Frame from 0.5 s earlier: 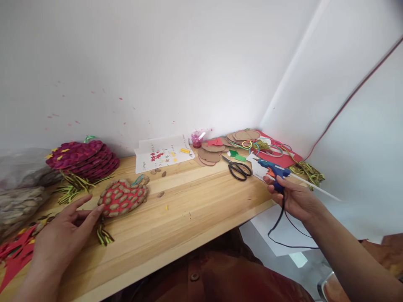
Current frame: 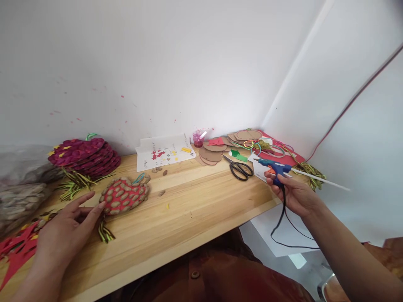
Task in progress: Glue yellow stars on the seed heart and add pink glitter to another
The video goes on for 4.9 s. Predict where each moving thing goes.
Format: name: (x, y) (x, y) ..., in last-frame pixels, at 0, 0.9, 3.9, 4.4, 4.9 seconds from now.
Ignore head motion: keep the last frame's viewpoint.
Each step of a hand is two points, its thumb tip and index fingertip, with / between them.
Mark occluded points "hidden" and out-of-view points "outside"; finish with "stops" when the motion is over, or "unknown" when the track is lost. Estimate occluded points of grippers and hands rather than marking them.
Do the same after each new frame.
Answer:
red heart covered with seed shells: (125, 195) (124, 195) (127, 198) (123, 214) (149, 194)
blue hot glue gun: (277, 170) hidden hidden hidden (222, 192)
left hand: (102, 203)/(92, 196) (101, 204)/(93, 197) (108, 207)/(103, 203) (106, 211)/(101, 207) (149, 214)/(144, 205)

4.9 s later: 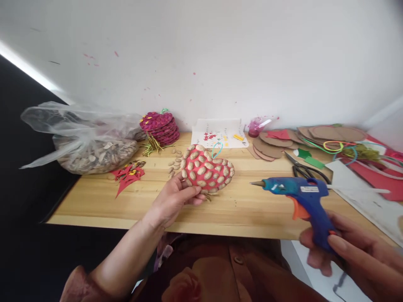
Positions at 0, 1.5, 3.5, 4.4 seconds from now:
red heart covered with seed shells: (206, 170) (225, 173) (163, 144) (93, 162)
blue hot glue gun: (303, 197) (307, 194) (361, 189) (361, 189)
bunch of loose seed shells: (176, 164) (176, 164) (176, 164) (167, 160)
left hand: (205, 188)/(199, 178) (228, 186)/(215, 179) (160, 162)/(159, 159) (90, 182)/(91, 178)
right hand: (320, 232)/(305, 220) (325, 225)/(313, 214) unknown

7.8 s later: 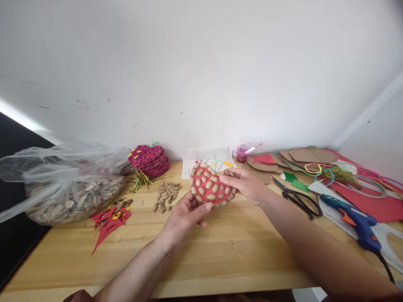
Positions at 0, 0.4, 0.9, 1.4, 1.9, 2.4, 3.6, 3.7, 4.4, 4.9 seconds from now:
red heart covered with seed shells: (213, 185) (222, 172) (230, 168) (224, 170) stops
white brush with pink tip: (250, 150) (250, 150) (249, 152) (245, 147) (246, 148) (251, 142) (250, 142) (252, 142) (247, 135) (230, 144)
left hand: (214, 203)/(209, 193) (227, 182)/(224, 180) (239, 178)/(234, 180) (234, 178)/(228, 179) (233, 176)/(226, 180) (229, 175)/(223, 177) stops
right hand: (218, 177)/(222, 183) (226, 163)/(228, 169) (249, 148)/(256, 148) (244, 144)/(244, 146) (244, 146)/(245, 147) (249, 141)/(250, 142) (249, 141)/(249, 142) (249, 141)/(250, 142) (252, 128)/(253, 130) (234, 140)/(234, 139)

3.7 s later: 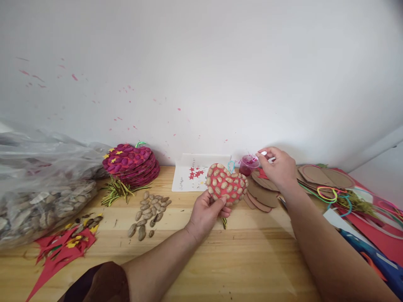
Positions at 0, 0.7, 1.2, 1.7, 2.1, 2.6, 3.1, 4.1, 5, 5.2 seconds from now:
white brush with pink tip: (260, 155) (261, 149) (240, 161) (237, 162) (236, 164) (238, 163) (240, 166) (243, 165) stops
right hand: (258, 154)/(258, 154) (271, 141)/(269, 144) (248, 158)/(247, 156) (245, 159)/(243, 159) (242, 162)/(240, 164) (246, 162)/(242, 162) (243, 165)/(240, 166) (248, 164)/(246, 163) (249, 162)/(248, 162) (251, 160)/(250, 161)

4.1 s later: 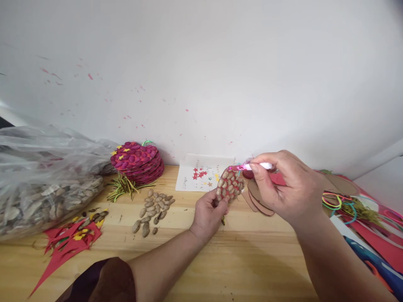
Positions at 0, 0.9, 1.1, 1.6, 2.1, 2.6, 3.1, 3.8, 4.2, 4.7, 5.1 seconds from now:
white brush with pink tip: (250, 167) (250, 165) (251, 164) (251, 165) (251, 163) (253, 162) (252, 164) (253, 163) (255, 163) (255, 161) (255, 160)
right hand: (254, 166)/(253, 165) (255, 164)/(255, 164) (257, 163)/(256, 163) (257, 163)/(256, 165) (258, 161)/(257, 162) (260, 159)/(258, 161) (258, 161)/(257, 163) (260, 160)/(260, 162) (258, 161)/(259, 162) (263, 155)/(258, 159) (262, 156)/(256, 159)

